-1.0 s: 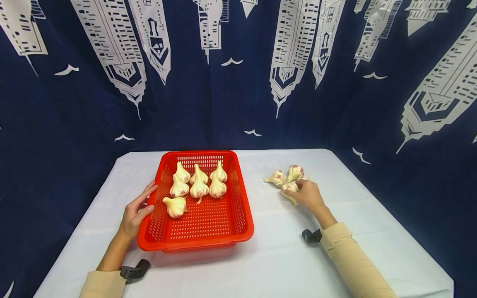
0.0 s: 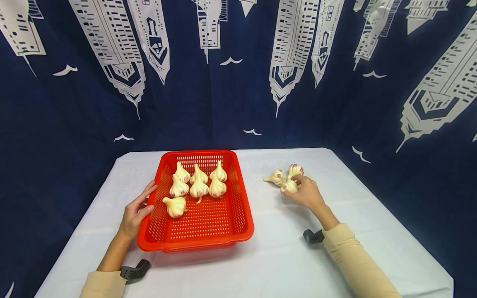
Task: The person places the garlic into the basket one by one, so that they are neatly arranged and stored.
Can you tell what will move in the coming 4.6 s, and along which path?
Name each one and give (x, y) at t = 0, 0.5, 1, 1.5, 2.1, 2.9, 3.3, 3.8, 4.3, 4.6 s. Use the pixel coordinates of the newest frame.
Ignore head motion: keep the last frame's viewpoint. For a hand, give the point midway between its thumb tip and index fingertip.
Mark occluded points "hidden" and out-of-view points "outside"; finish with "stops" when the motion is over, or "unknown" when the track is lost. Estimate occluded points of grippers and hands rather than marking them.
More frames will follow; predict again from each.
white garlic bulb: (289, 188) (284, 187) (276, 181) (266, 176) (251, 166) (219, 161) (203, 163) (195, 180) (195, 198) (196, 201)
right hand: (293, 186) (286, 187) (280, 180) (269, 175) (255, 167) (224, 163) (208, 167) (199, 185) (203, 199) (203, 203)

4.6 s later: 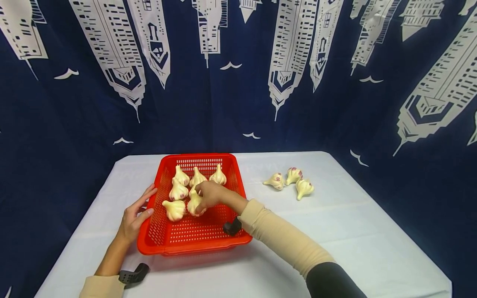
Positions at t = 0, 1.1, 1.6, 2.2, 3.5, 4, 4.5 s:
white garlic bulb: (195, 204) (200, 205) (205, 208) stops
right hand: (202, 207) (205, 199) (204, 194) (205, 189) (248, 165) (263, 165) (272, 170)

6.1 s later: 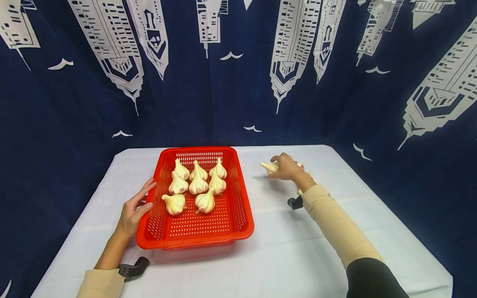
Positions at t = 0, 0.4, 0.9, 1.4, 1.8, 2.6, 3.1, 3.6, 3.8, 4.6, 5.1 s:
white garlic bulb: (272, 168) (268, 160) (255, 153) (235, 156) (222, 179) (219, 190) (217, 194) (218, 197) (218, 197) (222, 197) (222, 197)
right hand: (275, 169) (269, 161) (256, 154) (239, 155) (228, 179) (227, 190) (223, 193) (225, 197) (224, 195) (225, 183) (233, 174)

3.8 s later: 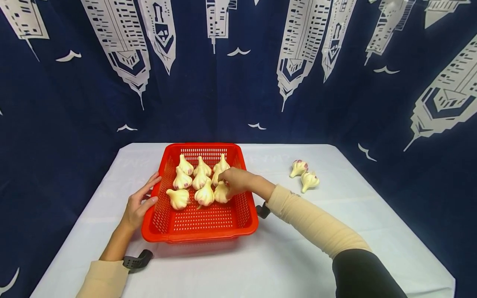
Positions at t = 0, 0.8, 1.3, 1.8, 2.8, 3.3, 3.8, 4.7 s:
right hand: (228, 192) (230, 180) (238, 171) (251, 167) (286, 166) (301, 172) (311, 175) (314, 175)

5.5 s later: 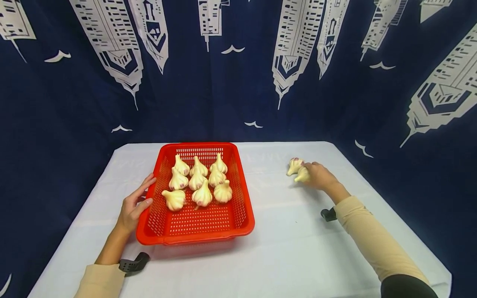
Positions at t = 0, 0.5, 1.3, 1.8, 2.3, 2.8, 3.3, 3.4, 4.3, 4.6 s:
white garlic bulb: (303, 175) (296, 169) (284, 166) (274, 167) (266, 165) (252, 164) (236, 164) (232, 165) (204, 170) (191, 171)
right hand: (310, 175) (301, 170) (287, 165) (277, 167) (268, 164) (254, 164) (240, 163) (235, 164) (208, 171) (196, 172)

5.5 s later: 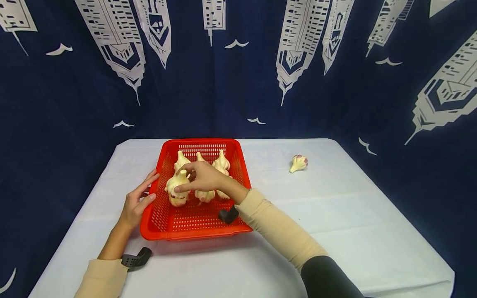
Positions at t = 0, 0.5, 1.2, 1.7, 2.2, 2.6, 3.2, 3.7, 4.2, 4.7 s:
white garlic bulb: (178, 185) (179, 200) (178, 213) (178, 212) stops
right hand: (181, 183) (181, 199) (183, 213) (182, 209) (181, 201) (182, 193) (201, 175) (228, 166) (248, 158) (271, 151)

